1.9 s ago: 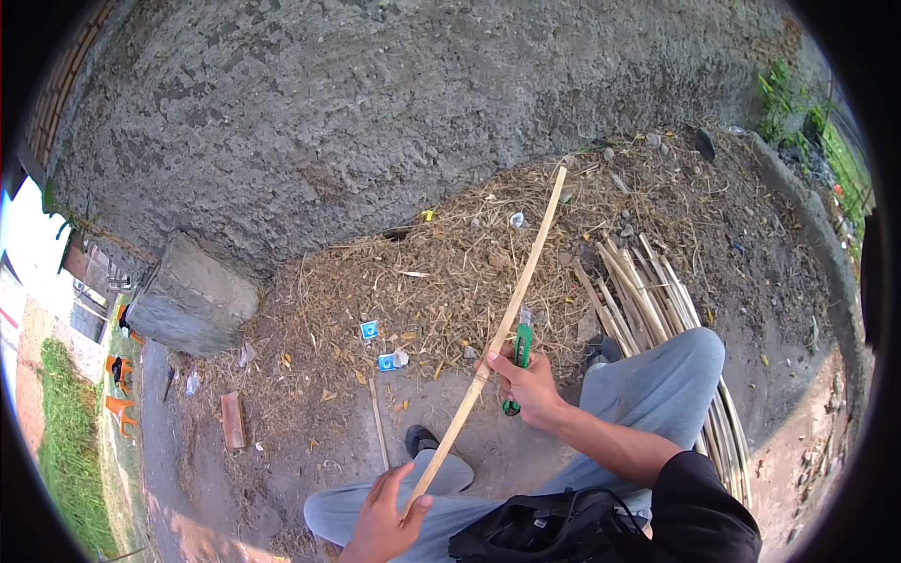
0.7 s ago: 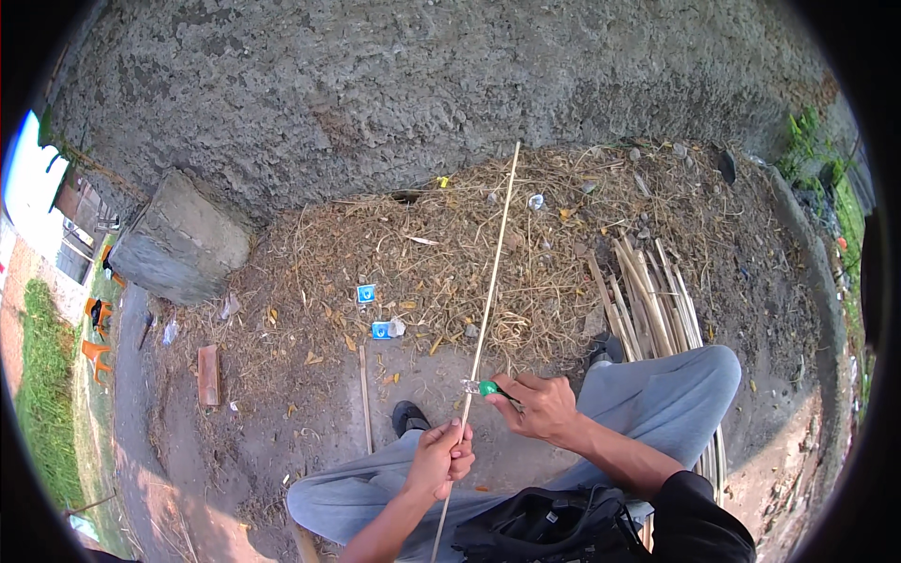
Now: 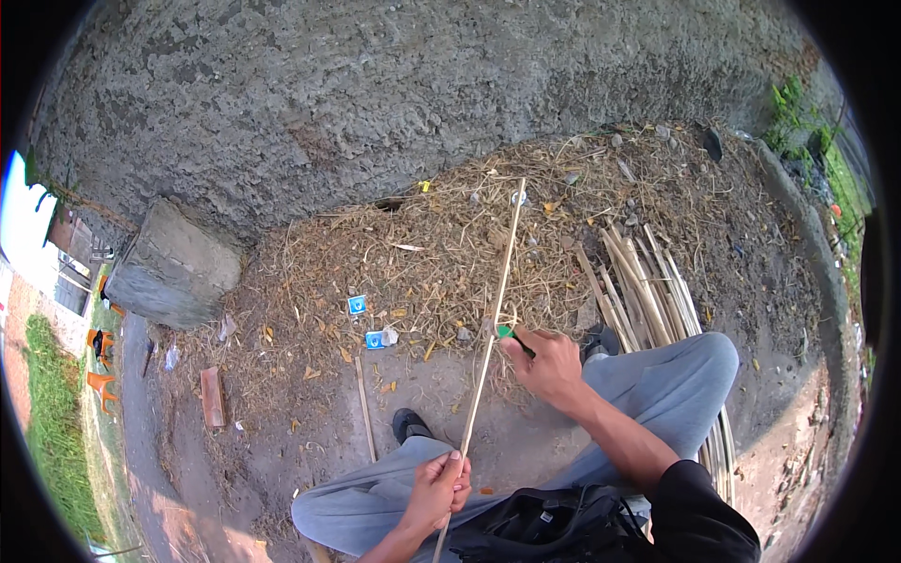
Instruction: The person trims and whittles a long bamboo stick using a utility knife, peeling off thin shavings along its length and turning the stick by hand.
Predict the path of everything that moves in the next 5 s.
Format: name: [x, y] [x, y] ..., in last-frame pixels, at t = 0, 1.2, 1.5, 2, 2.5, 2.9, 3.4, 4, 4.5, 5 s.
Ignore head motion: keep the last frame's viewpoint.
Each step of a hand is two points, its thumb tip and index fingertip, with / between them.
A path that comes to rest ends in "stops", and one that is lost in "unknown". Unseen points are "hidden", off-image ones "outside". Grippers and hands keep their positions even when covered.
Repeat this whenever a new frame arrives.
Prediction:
long bamboo stick: [483, 374] [417, 445] [394, 422] [453, 338] [466, 347] [467, 353] [476, 370] [506, 377] [492, 411] [394, 410]
green utility knife: [512, 336] [567, 299] [504, 384] [508, 364] [498, 383] [487, 398] [493, 377] [546, 306] [568, 286] [564, 284]
left hand: [453, 452]/[466, 468] outside [370, 544]/[382, 553] [430, 410]/[455, 426] [453, 412]/[469, 418] [453, 417]/[469, 425] [462, 426]/[475, 438] [468, 458]/[477, 472] [407, 534]/[409, 553] [369, 541]/[374, 559]
right hand: [507, 346]/[514, 334] [556, 294]/[560, 296] [495, 361]/[482, 380] [503, 370]/[502, 357] [495, 389]/[495, 375] [484, 407]/[483, 391] [490, 386]/[494, 373] [538, 311]/[544, 303] [566, 288]/[569, 281] [562, 297]/[569, 289]

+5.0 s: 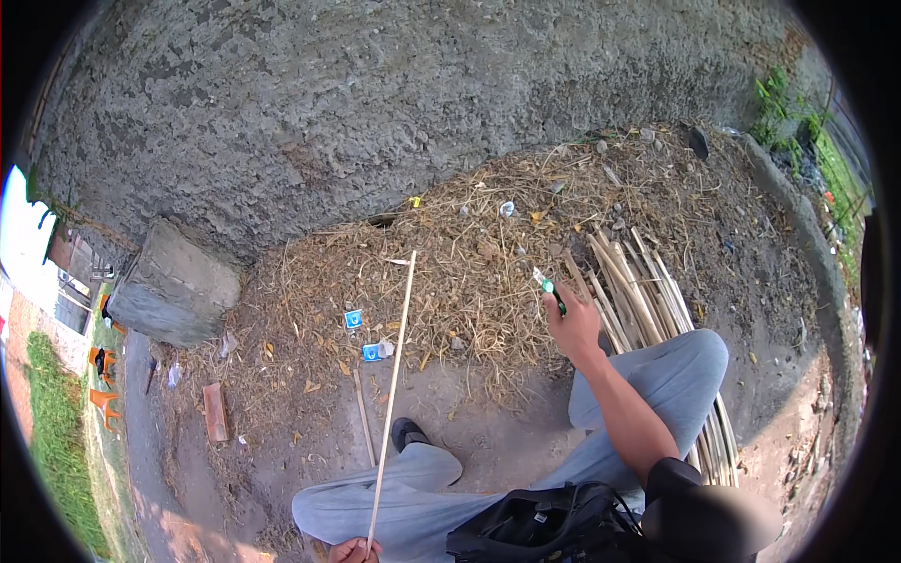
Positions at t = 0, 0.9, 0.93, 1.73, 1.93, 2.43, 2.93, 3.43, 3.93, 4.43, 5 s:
long bamboo stick: [389, 415] [461, 348] [462, 346] [477, 358] [476, 358] [496, 386] [475, 423] [441, 422] [440, 394] [459, 370] [467, 364]
green utility knife: [549, 289] [481, 394] [482, 394] [496, 362] [493, 359] [539, 303] [538, 305] [535, 314] [531, 324] [523, 327] [486, 384]
left hand: [367, 542]/[372, 560] [445, 409]/[461, 420] [447, 410]/[462, 420] [460, 433]/[471, 448] [457, 434]/[467, 449] [452, 492]/[462, 502] [419, 539]/[420, 555] [410, 524]/[416, 536] [411, 491]/[419, 493] [435, 449]/[450, 456] [449, 407]/[474, 417]
right hand: [547, 301]/[555, 294] [481, 403]/[479, 385] [481, 403]/[480, 386] [492, 369]/[497, 354] [491, 368]/[496, 352] [539, 305]/[544, 299] [535, 308]/[540, 302] [537, 348]/[546, 343] [527, 333]/[535, 314] [522, 331]/[525, 321] [488, 391]/[487, 375]

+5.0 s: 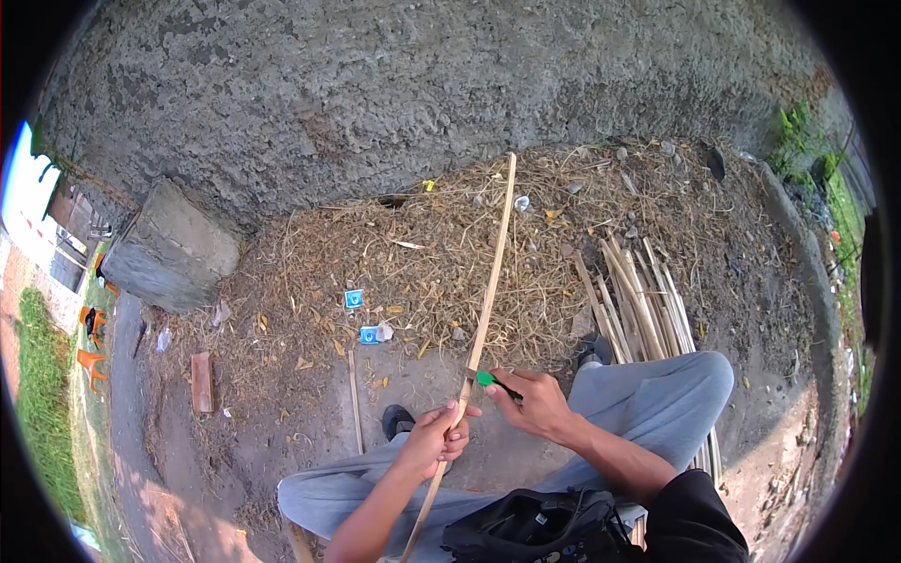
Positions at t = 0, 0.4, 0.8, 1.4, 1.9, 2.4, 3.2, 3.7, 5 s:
green utility knife: [493, 381] [486, 389] [487, 389] [487, 390] [486, 399] [486, 397] [489, 404] [492, 400] [488, 395]
right hand: [495, 390]/[494, 373] [487, 399]/[487, 380] [487, 399]/[488, 379] [486, 400]/[487, 383] [484, 407]/[489, 392] [485, 408]/[488, 392] [490, 413]/[490, 396] [488, 410]/[493, 393] [482, 398]/[494, 385]

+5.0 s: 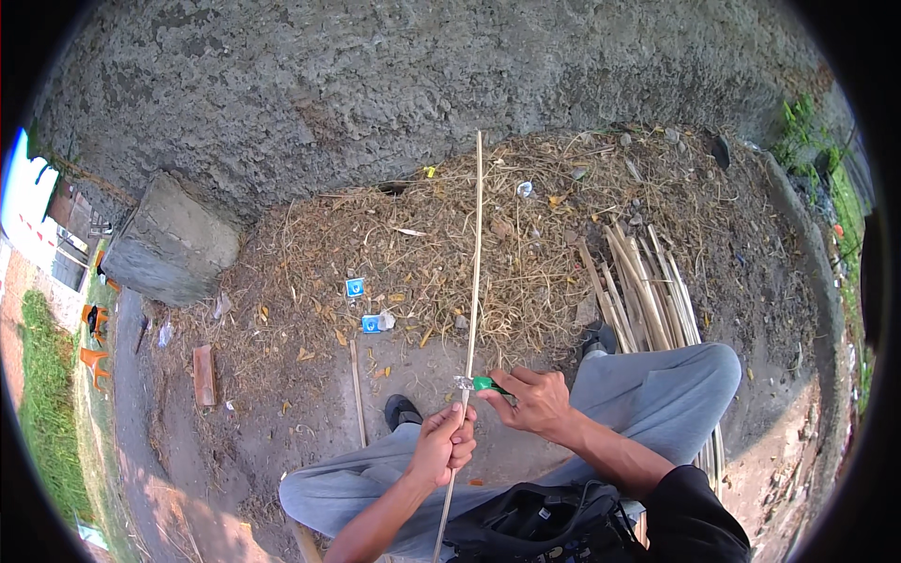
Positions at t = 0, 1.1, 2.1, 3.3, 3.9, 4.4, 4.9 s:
long bamboo stick: [472, 345] [475, 346] [494, 362] [447, 427] [429, 399] [466, 347] [467, 348]
green utility knife: [491, 386] [492, 389] [525, 324] [580, 279] [483, 387] [482, 397] [479, 400]
left hand: [456, 406]/[472, 419] [457, 408]/[473, 422] [455, 452]/[469, 469] [362, 556]/outside [402, 481]/[420, 493] [444, 416]/[463, 430] [445, 423]/[461, 439]
right hand: [485, 389]/[498, 375] [487, 397]/[496, 382] [518, 333]/[530, 322] [574, 278]/[579, 288] [480, 397]/[486, 377] [478, 411]/[486, 391] [476, 409]/[487, 391]

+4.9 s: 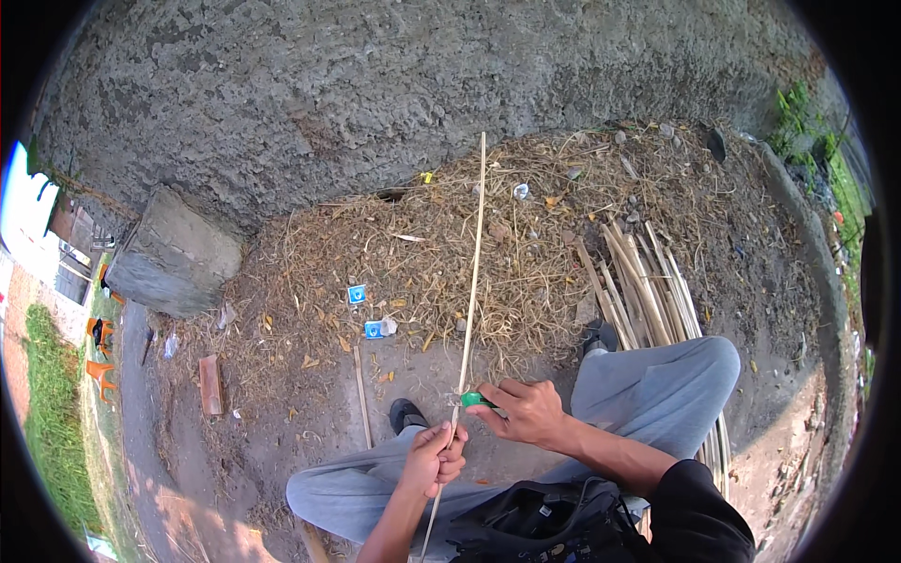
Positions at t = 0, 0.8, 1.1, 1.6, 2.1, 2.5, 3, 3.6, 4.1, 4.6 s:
long bamboo stick: [466, 349] [481, 361] [483, 377] [469, 409] [454, 440] [464, 453] [395, 422] [239, 372] [583, 179] [568, 204]
green utility knife: [479, 400] [502, 353] [516, 330] [519, 321] [520, 316] [555, 301] [524, 332] [480, 372] [531, 335] [537, 332]
left hand: [446, 423]/[462, 439] [447, 455]/[460, 474] [443, 485]/[451, 502] [409, 533]/[419, 547] outside outside [329, 544]/[325, 538] [291, 387]/[281, 370] [492, 389]/[474, 357] [482, 400]/[478, 390]
right hand: [476, 409]/[486, 391] [496, 361]/[510, 346] [507, 340]/[519, 326] [513, 325]/[523, 318] [516, 319]/[522, 313] [550, 302]/[557, 313] [516, 353]/[532, 342] [489, 375]/[474, 355] [507, 325]/[504, 322] [505, 334]/[503, 323]

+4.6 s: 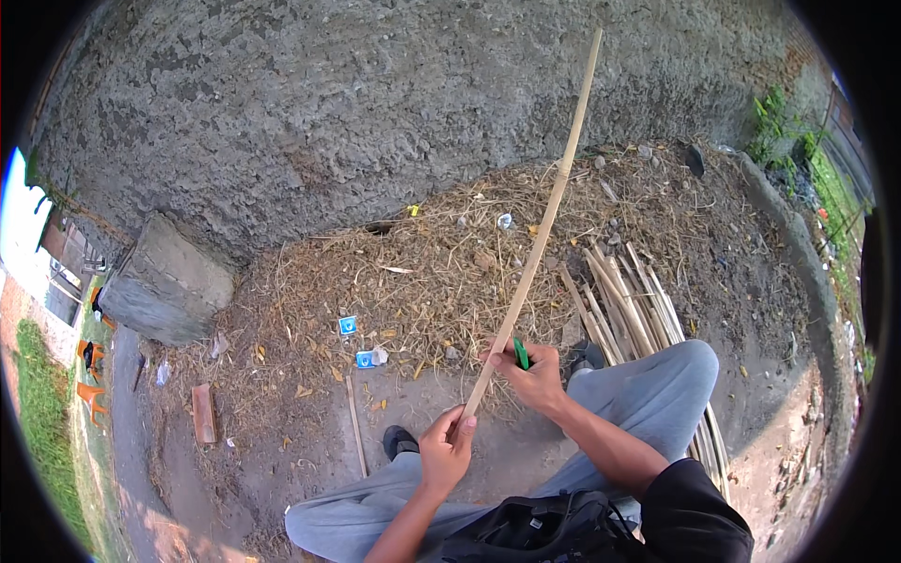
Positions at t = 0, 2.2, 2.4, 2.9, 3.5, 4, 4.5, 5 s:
long bamboo stick: [545, 232] [533, 203] [533, 200] [509, 193] [545, 218] [547, 198] [536, 206] [499, 225]
green utility knife: [521, 353] [508, 367] [507, 370] [496, 384] [554, 311] [535, 351] [525, 368] [509, 388]
left hand: [472, 420]/[468, 411] [473, 419]/[473, 422] [474, 418]/[473, 420] [474, 418]/[472, 420] [451, 439]/[456, 443] [460, 435]/[452, 424] [473, 432]/[459, 411] [477, 435]/[460, 418]
right hand: [491, 357]/[488, 346] [486, 379]/[477, 369] [487, 382]/[477, 368] [482, 391]/[472, 374] [531, 305]/[527, 283] [513, 343]/[504, 334] [504, 356]/[497, 342] [490, 381]/[480, 368]

